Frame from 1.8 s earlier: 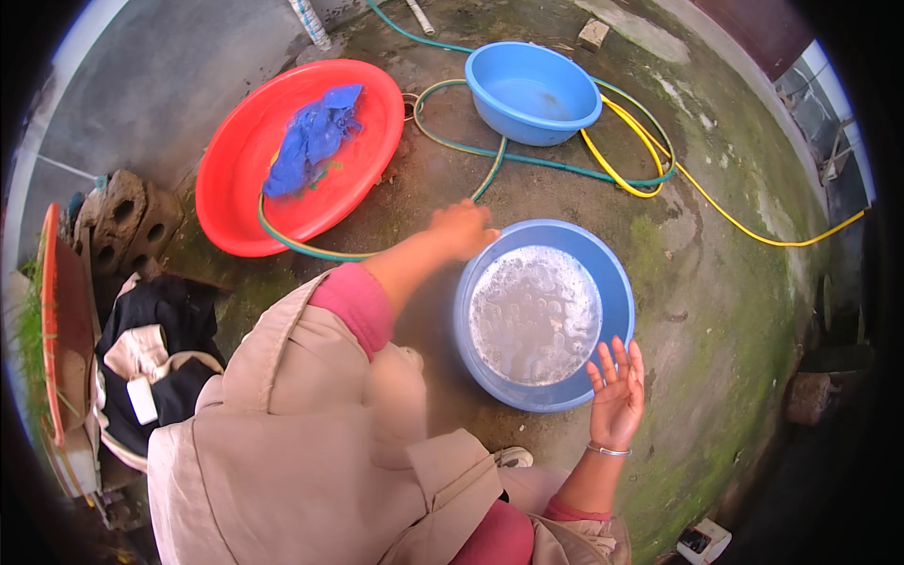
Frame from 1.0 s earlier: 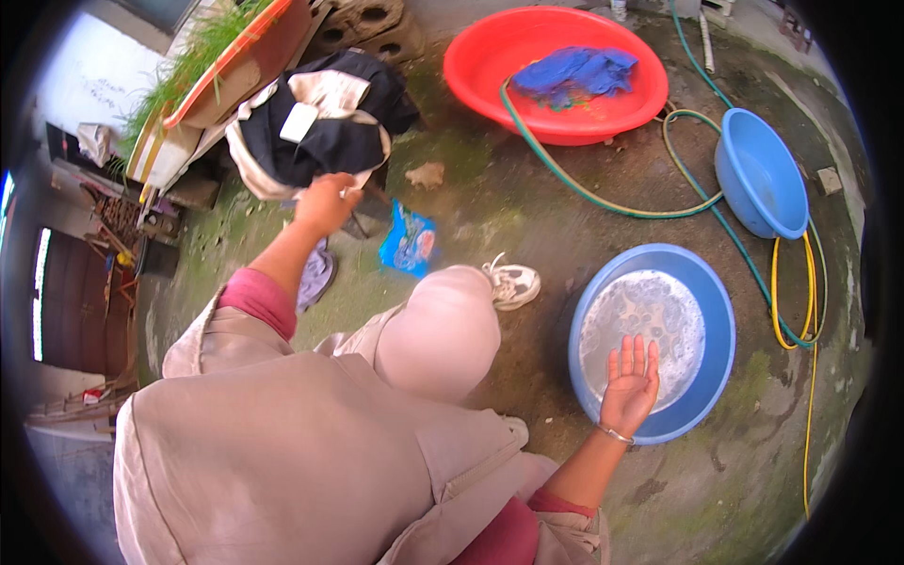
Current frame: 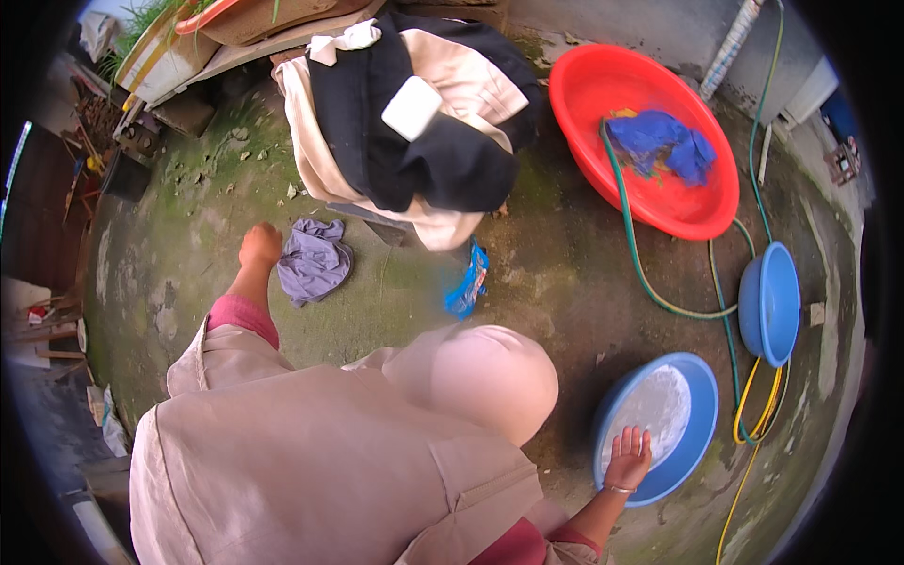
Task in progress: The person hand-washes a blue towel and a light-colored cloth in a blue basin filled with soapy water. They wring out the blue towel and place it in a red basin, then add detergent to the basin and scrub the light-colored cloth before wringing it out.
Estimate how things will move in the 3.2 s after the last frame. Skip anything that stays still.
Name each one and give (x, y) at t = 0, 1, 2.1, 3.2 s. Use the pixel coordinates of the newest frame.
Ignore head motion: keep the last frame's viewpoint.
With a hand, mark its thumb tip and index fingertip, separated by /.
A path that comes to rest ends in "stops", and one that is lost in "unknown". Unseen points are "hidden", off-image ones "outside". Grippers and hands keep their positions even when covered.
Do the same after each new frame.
white garment: (343, 41) (304, 18) (320, 29) outside
left hand: (269, 223)/(263, 222) (257, 16)/(262, 19) (305, 39)/(295, 39) unknown
right hand: (651, 444)/(647, 430) (642, 432)/(637, 420) (617, 343)/(626, 316) (390, 60)/outside

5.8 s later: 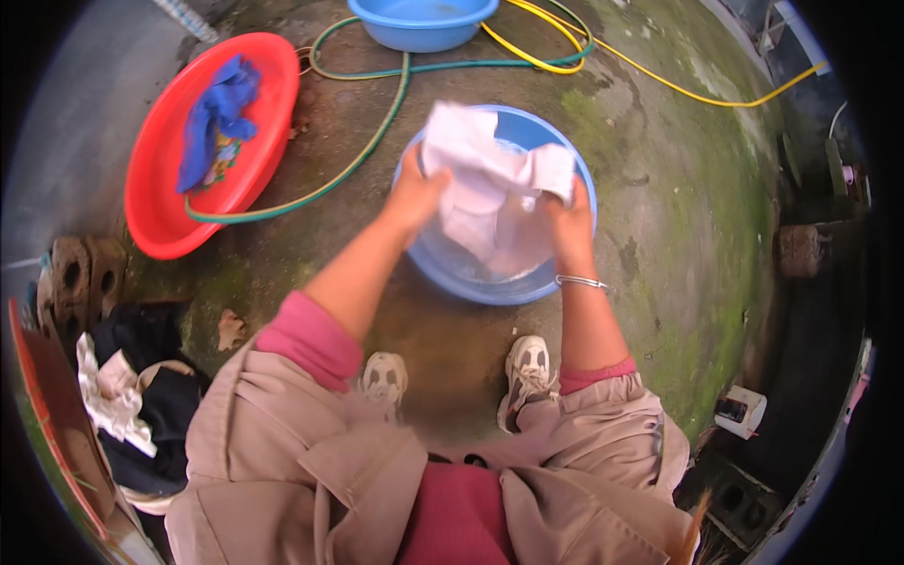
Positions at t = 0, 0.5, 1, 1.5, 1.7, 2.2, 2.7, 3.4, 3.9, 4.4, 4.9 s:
pale pink cloth (bra): (492, 191) (500, 206) (489, 260) (495, 256) (511, 267) (515, 254) (506, 252) (511, 245) (527, 225) (498, 272) (492, 281)
large blue wash basin: (494, 206) (487, 220) (481, 235) stops
left hand: (449, 167)/(426, 144) (424, 287)/(425, 284) (494, 241)/(502, 211) (467, 217)/(456, 183) (502, 252)/(491, 235) (518, 234)/(507, 226) (494, 266)/(491, 243) (455, 243)/(455, 227) (491, 239)/(491, 225) (501, 267)/(509, 254) (503, 266)/(503, 260)
right hand: (545, 196)/(555, 174) (489, 309)/(495, 317) (473, 314)/(476, 299) (531, 269)/(546, 266) (533, 257)/(519, 265) (518, 230)/(509, 230) (500, 289)/(506, 268) (545, 232)/(540, 228) (571, 226)/(565, 214) (520, 274)/(502, 233) (530, 255)/(532, 242)

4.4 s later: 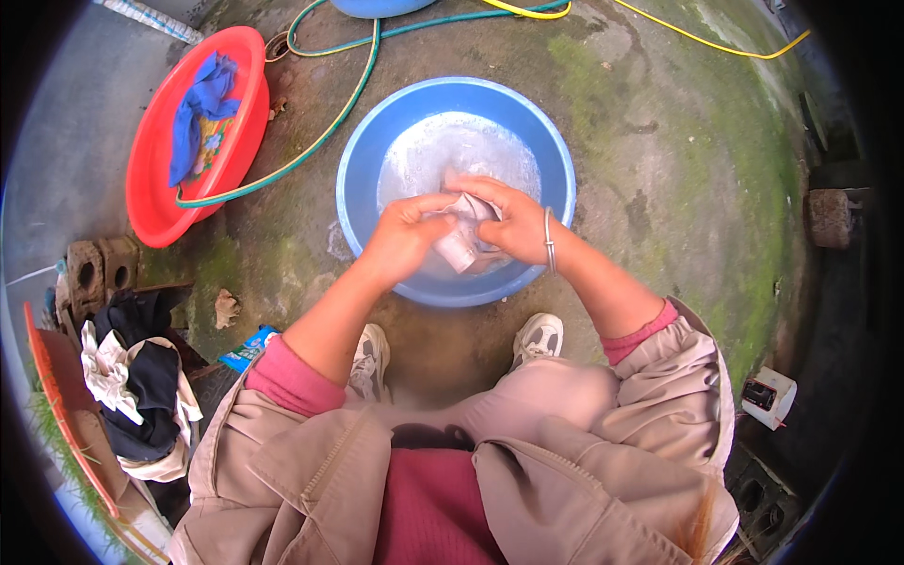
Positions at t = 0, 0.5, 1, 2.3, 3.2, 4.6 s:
pale pink cloth (bra): (466, 230) (461, 241) (462, 246) (463, 222) (469, 210) (472, 220)
left hand: (451, 221)/(465, 206) (453, 220)/(459, 213) (458, 222)/(462, 215) (471, 222)/(467, 213) (473, 224)/(473, 225) (441, 245)/(419, 202)
right hand: (477, 228)/(452, 182) (491, 205)/(495, 191) (477, 217)/(477, 220) (482, 213)/(481, 221) (486, 218)/(490, 223) (509, 234)/(522, 204)

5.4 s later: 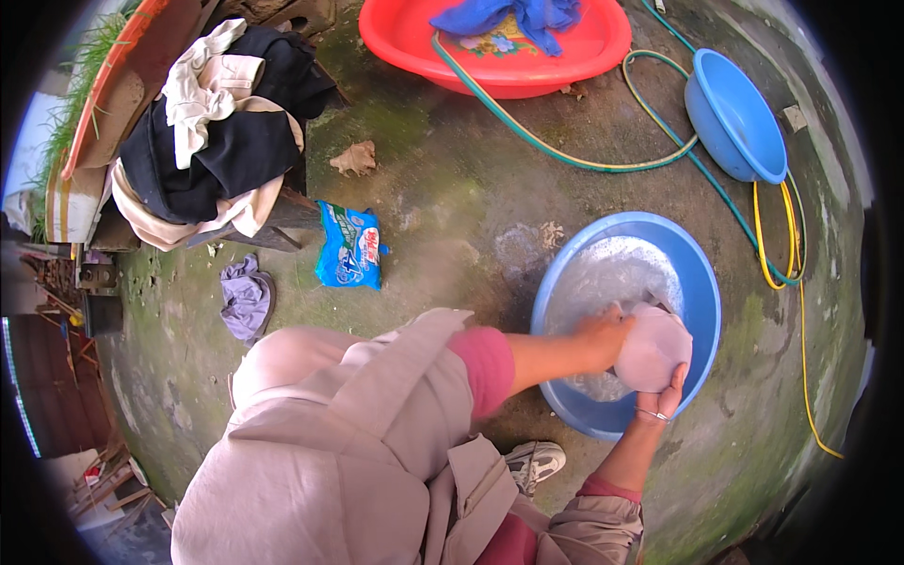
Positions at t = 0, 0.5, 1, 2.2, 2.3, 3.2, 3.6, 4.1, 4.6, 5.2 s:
pale pink cloth (bra): (650, 346) (647, 343) (652, 348) hidden hidden (688, 347) (682, 357) (677, 360) (697, 370) (685, 342)
blue detergent bag: (350, 247) (350, 247) (364, 245) (715, 309) (723, 315) (749, 304) (733, 324) (723, 308) (709, 253) (733, 272)
left hand: (625, 342)/(629, 318) (404, 225)/(395, 221) (349, 256)/(346, 246) (657, 207)/(624, 186) (645, 248)/(627, 252) (736, 277)/(754, 211) (717, 295)/(743, 252) (711, 245)/(735, 195) (689, 201)/(684, 169) (718, 183)/(739, 148)
right hand: (685, 363)/(681, 344) (682, 352)/(673, 338) (687, 375)/(688, 348) (726, 361)/(733, 339) (732, 366)/(738, 342) (722, 365)/(716, 326) (727, 369)/(721, 328) (728, 364)/(722, 324) (728, 356)/(738, 324) (724, 358)/(716, 318)

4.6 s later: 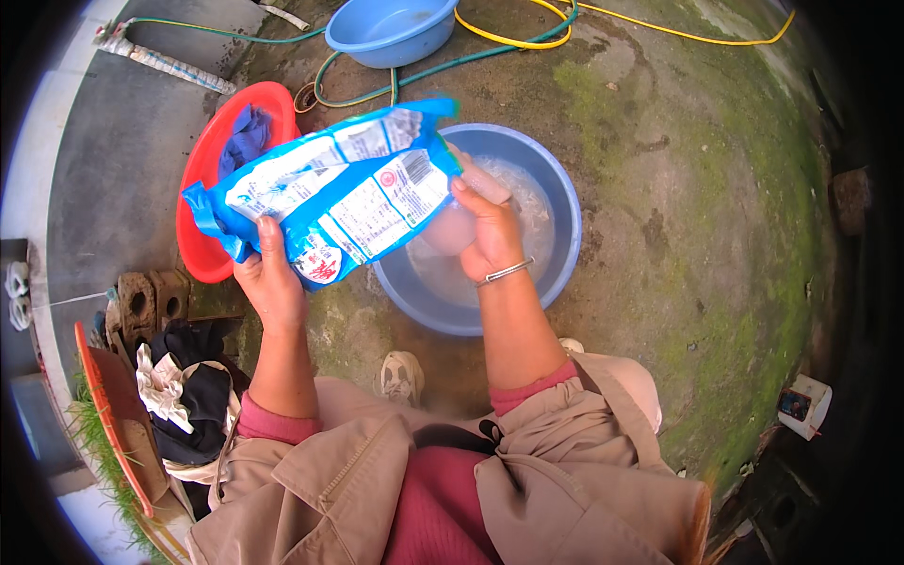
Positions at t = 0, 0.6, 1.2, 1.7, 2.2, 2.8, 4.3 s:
pale pink cloth (bra): (458, 215) (446, 209) (445, 219) (466, 185) (455, 227) (446, 208) (449, 210)
blue detergent bag: (332, 191) (300, 208) (334, 217) (369, 200) (349, 224) (310, 224) (329, 220)
left hand: (262, 224)/(265, 203) (201, 265)/(192, 245) (264, 249)/(261, 232) (352, 238)/(341, 219) (296, 255)/(282, 237) (281, 267)/(256, 245) (272, 244)/(254, 224)
right hand: (452, 179)/(446, 150) (486, 169)/(454, 162) (470, 174)/(450, 160) (453, 186)/(436, 144) (486, 169)/(465, 156) (486, 177)/(460, 169) (461, 186)/(453, 170)

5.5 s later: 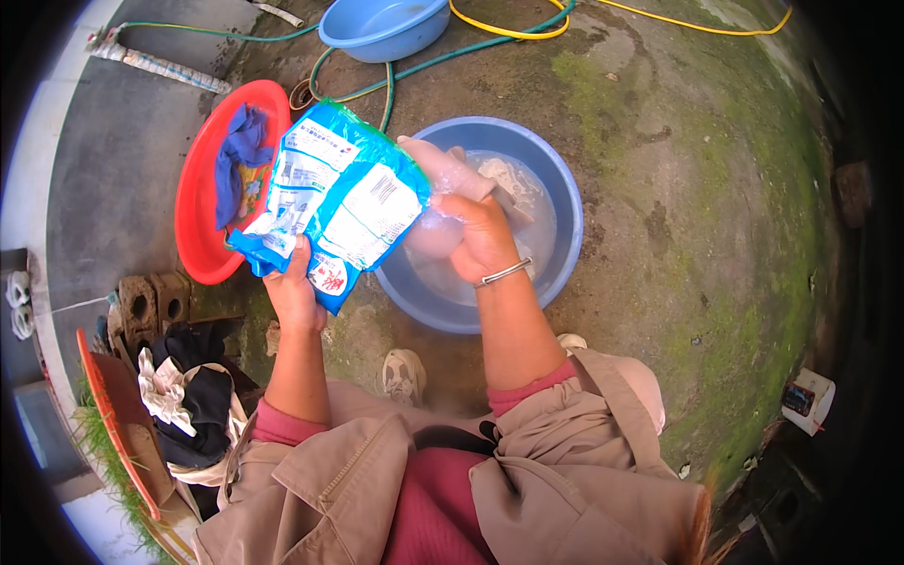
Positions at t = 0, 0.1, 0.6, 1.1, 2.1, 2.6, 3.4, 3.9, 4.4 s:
pale pink cloth (bra): (445, 198) (442, 198) (443, 216) (447, 206) (441, 202) (435, 209) (398, 205) (430, 219) (426, 222)
blue detergent bag: (339, 198) (339, 197) (341, 206) (309, 210) (328, 214) (329, 224) (331, 214) (266, 250) (294, 296)
left hand: (307, 238)/(295, 223) (301, 238)/(288, 224) (296, 252)/(278, 236) (257, 266)/(240, 251) (294, 250)/(294, 237) (289, 259)/(288, 240) (328, 242)/(344, 230) (281, 277)/(291, 267) (319, 293)/(339, 286)
right hand: (435, 200)/(416, 149) (436, 204)/(413, 152) (435, 206)/(417, 169) (472, 180)/(452, 172) (457, 185)/(445, 177) (464, 173)/(440, 165) (432, 186)/(410, 172) (459, 192)/(444, 187) (456, 200)/(444, 192)

